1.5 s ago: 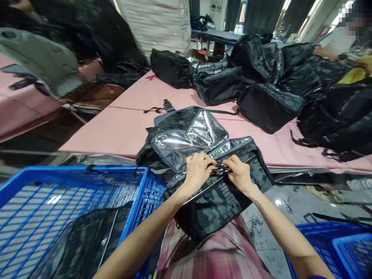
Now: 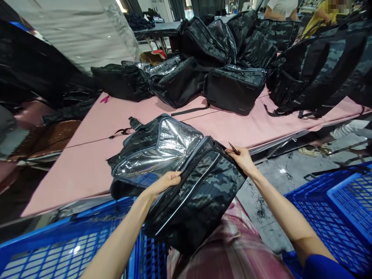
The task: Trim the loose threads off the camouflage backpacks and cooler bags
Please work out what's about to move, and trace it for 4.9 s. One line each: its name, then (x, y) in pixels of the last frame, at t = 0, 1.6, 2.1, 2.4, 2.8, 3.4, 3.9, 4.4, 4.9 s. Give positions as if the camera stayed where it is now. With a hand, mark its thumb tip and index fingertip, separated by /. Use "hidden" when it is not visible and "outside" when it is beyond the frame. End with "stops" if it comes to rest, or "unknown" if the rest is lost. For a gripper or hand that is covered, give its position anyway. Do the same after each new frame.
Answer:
camouflage cooler backpack with silver lining: (180, 182) (179, 170) (184, 170) (188, 169) stops
black thread snips: (233, 149) (245, 181) (207, 201) (205, 205) (202, 202) (206, 206) (203, 206) stops
left hand: (183, 177)/(188, 178) (136, 213)/(129, 197) unknown
right hand: (228, 151)/(227, 150) (237, 183)/(241, 186) (202, 204)/(206, 206) (199, 214)/(203, 214) (199, 207)/(200, 208) (205, 205)/(207, 202) (203, 206)/(206, 204) stops

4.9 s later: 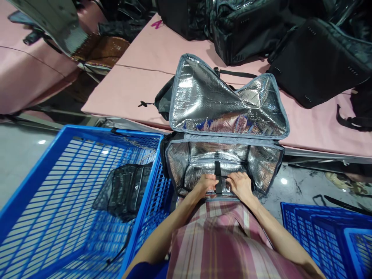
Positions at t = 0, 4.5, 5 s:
camouflage cooler backpack with silver lining: (224, 136) (212, 138) (215, 133)
black thread snips: (225, 178) (280, 200) (288, 189)
left hand: (221, 181)/(221, 182) (176, 192)/(168, 186) unknown
right hand: (227, 178)/(228, 179) (272, 197)/(273, 193) (272, 190)/(274, 191)

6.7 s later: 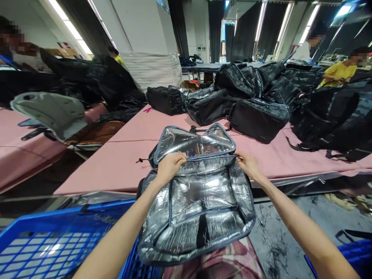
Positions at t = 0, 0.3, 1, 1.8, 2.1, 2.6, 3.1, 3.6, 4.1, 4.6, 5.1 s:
black thread snips: (239, 158) (243, 174) (214, 160) (200, 159) (200, 160) (199, 160) (203, 164) (201, 162) (198, 164) (199, 163) (203, 165)
left hand: (184, 159)/(184, 163) (185, 159)/(186, 163) (195, 160)/(193, 166) (194, 160)/(190, 166) (194, 160)/(191, 165) (195, 161)/(192, 166) (194, 162)/(192, 167) (194, 162)/(192, 167) (194, 162)/(193, 167) stops
right hand: (238, 159)/(234, 154) (238, 178)/(236, 176) (211, 163)/(211, 161) (207, 155)/(206, 158) (208, 157)/(207, 160) (202, 159)/(204, 160) (206, 163)/(206, 163) (204, 159)/(203, 159) (202, 161)/(203, 161) (203, 161)/(204, 163) (206, 162)/(207, 163)

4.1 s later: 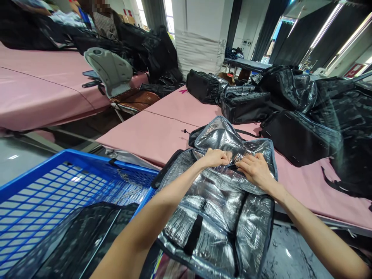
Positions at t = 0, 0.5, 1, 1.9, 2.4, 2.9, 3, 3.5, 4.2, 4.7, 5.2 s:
black thread snips: (234, 167) (234, 167) (239, 170) (246, 172) (242, 170) (239, 171) (237, 171) (238, 171) (236, 170) stops
left hand: (227, 163)/(225, 166) (227, 163)/(225, 167) (229, 163)/(226, 165) (232, 170)/(236, 171) (233, 170)/(233, 173) (227, 174)/(231, 175) (227, 173)/(231, 176) (231, 172)/(235, 167) (223, 171)/(224, 173) (224, 170)/(226, 171) (224, 168)/(227, 174)
right hand: (239, 166)/(238, 166) (241, 166)/(240, 168) (244, 169)/(243, 169) (251, 172)/(249, 172) (249, 172)/(246, 169) (247, 172)/(243, 169) (246, 173)/(241, 169) (245, 172)/(243, 169) (243, 170)/(239, 170) stops

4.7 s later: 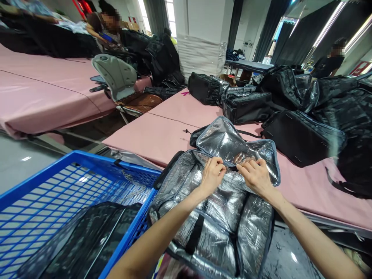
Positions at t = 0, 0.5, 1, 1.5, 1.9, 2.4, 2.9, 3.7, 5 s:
camouflage cooler backpack with silver lining: (218, 198) (217, 198) (219, 201) (220, 206) (220, 206) (222, 206) (222, 206) (222, 206) (225, 203)
black thread snips: (234, 168) (235, 168) (236, 201) (234, 210) (233, 212) (252, 201) (246, 199) (234, 196) (222, 189)
left hand: (223, 169)/(225, 171) (224, 168)/(227, 173) (204, 174)/(212, 174) (227, 186)/(225, 187) (230, 191)/(226, 192) (224, 187)/(223, 190) (224, 188)/(223, 191) (222, 188)/(222, 191) (198, 179)/(197, 184)
right hand: (242, 168)/(237, 166) (242, 168)/(240, 167) (243, 186)/(234, 183) (238, 198)/(237, 199) (237, 201)/(240, 207) (247, 200)/(249, 195) (243, 196)/(244, 198) (235, 193)/(237, 196) (227, 191)/(228, 192)

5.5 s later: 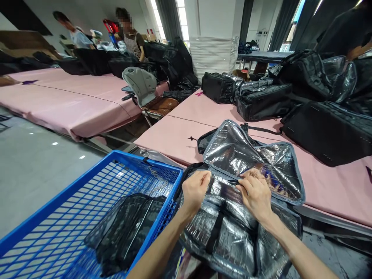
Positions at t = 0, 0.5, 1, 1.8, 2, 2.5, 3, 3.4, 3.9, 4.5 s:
camouflage cooler backpack with silver lining: (242, 200) (240, 201) (236, 203) (237, 202) (236, 201) (236, 202) (236, 203) (236, 204) (235, 206) (241, 227)
black thread snips: (234, 182) (235, 181) (223, 177) (227, 174) (223, 176) (222, 175) (224, 174) (222, 174) (259, 186) (270, 190)
left hand: (211, 174)/(212, 176) (212, 173)/(212, 176) (214, 175)/(213, 180) (213, 173)/(216, 177) (214, 173)/(217, 177) (214, 171)/(218, 174) (214, 168)/(217, 173) (216, 165)/(218, 169) (233, 175)/(240, 174) (240, 179)/(243, 182)
right hand: (240, 184)/(239, 184) (239, 182)/(239, 179) (228, 176)/(226, 173) (233, 171)/(231, 169) (227, 173)/(227, 172) (228, 172)/(228, 172) (230, 173)/(230, 173) (227, 172)/(227, 172) (258, 183)/(257, 175) (271, 188)/(265, 190)

